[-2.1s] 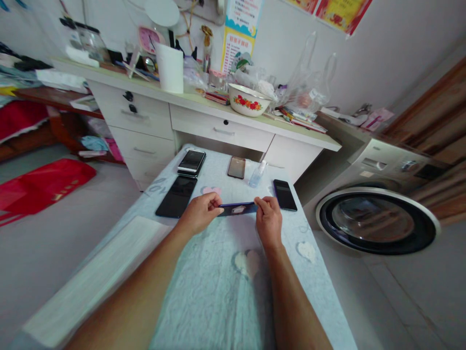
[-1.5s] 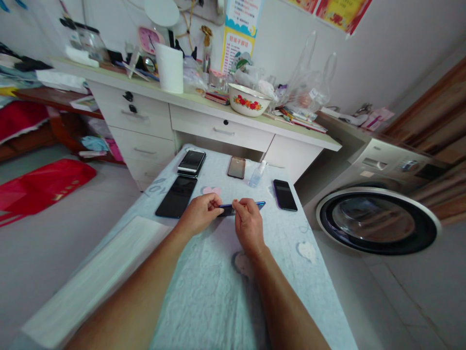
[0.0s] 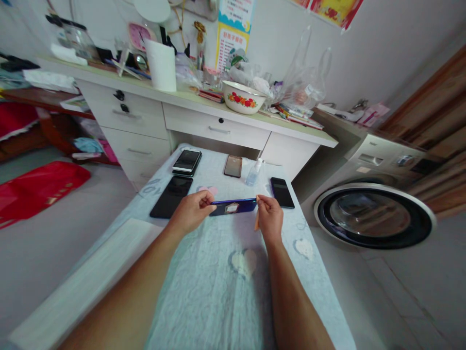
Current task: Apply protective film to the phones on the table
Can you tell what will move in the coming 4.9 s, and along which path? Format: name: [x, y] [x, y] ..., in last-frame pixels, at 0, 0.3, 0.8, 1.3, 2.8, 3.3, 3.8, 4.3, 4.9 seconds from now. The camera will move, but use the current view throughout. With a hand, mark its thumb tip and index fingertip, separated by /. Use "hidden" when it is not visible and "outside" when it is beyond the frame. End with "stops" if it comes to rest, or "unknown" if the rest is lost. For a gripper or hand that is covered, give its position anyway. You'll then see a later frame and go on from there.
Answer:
small orange wipe: [257, 221] [256, 221] [257, 225] [256, 229] [258, 233] [258, 223] [258, 234] [258, 224] hidden
right hand: [260, 200]/[257, 198] [260, 203]/[256, 201] [259, 205]/[255, 204] [259, 207]/[252, 207] [258, 210]/[252, 210] [260, 202]/[257, 200] [259, 211]/[251, 214] [261, 203]/[257, 200] [253, 204]/[245, 201]

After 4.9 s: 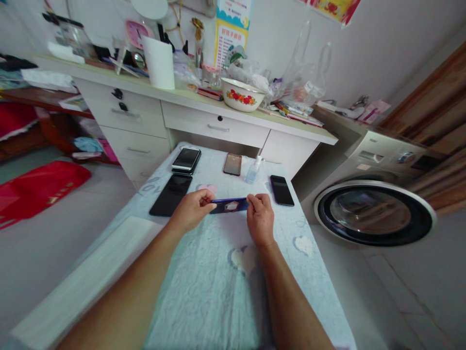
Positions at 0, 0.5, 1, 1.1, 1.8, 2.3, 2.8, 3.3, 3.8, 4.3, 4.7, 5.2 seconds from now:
right hand: [252, 202]/[244, 199] [232, 208]/[223, 205] [222, 214]/[213, 212] [221, 214]/[212, 212] [249, 204]/[240, 200] [260, 199]/[253, 195] [263, 198]/[258, 195] [261, 203]/[255, 201] [259, 206]/[253, 205] [260, 203]/[254, 200] [257, 208]/[250, 207] [259, 202]/[255, 199]

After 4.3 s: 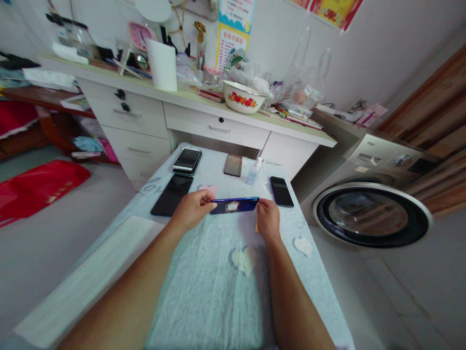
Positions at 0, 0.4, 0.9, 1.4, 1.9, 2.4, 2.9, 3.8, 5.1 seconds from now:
blue smartphone with a sticker on its back: [234, 205] [231, 204] [232, 205] [233, 205] [233, 205] [233, 206] [233, 205] [235, 204] [242, 213]
left hand: [216, 206]/[215, 205] [214, 203]/[212, 203] [214, 205]/[212, 204] [215, 205]/[212, 204] [215, 205]/[212, 205] [215, 204]/[212, 204] [215, 202]/[212, 202] [217, 206]/[214, 206] [230, 236]/[231, 233]
right hand: [260, 203]/[255, 201] [257, 208]/[251, 208] [259, 203]/[255, 200] [259, 208]/[253, 207] [261, 204]/[256, 201] [260, 208]/[252, 209] [259, 210]/[252, 212] [265, 198]/[260, 197] [261, 201]/[257, 202]

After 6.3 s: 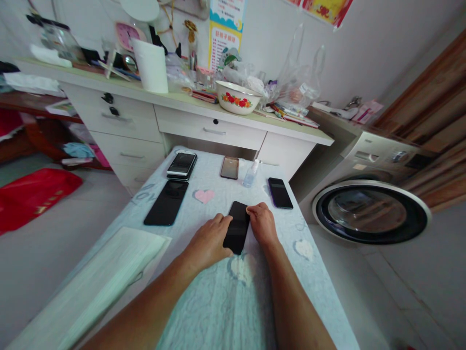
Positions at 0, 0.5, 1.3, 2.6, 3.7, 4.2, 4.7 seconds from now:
left hand: [230, 251]/[233, 221] [235, 253]/[233, 231] [233, 209]/[236, 205] [226, 205]/[232, 201] [224, 197]/[230, 195] [225, 199]/[232, 197] [226, 200]/[233, 200]
right hand: [251, 211]/[245, 211] [248, 212]/[241, 212] [249, 211]/[245, 211] [242, 209]/[237, 208] [236, 209]/[229, 209] [245, 208]/[239, 208] [238, 209]/[231, 209]

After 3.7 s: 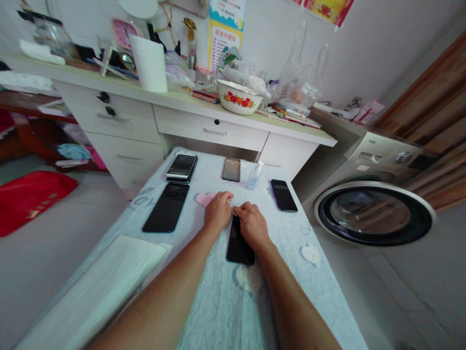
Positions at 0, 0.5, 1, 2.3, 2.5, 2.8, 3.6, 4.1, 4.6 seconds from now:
left hand: [227, 201]/[233, 198] [228, 203]/[235, 201] [229, 204]/[236, 204] stops
right hand: [240, 214]/[232, 213] [249, 212]/[243, 212] [241, 213]/[235, 213] [256, 214]/[251, 219] [254, 212]/[249, 218] [251, 214]/[244, 216] [246, 211]/[242, 213] [247, 213]/[241, 214] [243, 211]/[234, 210]

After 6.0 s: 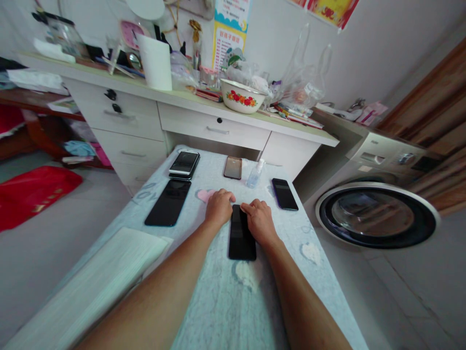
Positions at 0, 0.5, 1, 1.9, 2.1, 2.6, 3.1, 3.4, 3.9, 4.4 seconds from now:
small orange wipe: [243, 208] [235, 208] [235, 216] [247, 209] [243, 212] [237, 223] [239, 217] [239, 215] [236, 217] [239, 207]
right hand: [247, 210]/[240, 210] [240, 210]/[233, 209] [240, 216]/[230, 216] [250, 210]/[244, 209] [247, 213]/[240, 214] [244, 223]/[233, 227] [241, 217]/[236, 218] [240, 216]/[237, 214] [241, 219]/[233, 217] [241, 210]/[237, 208]

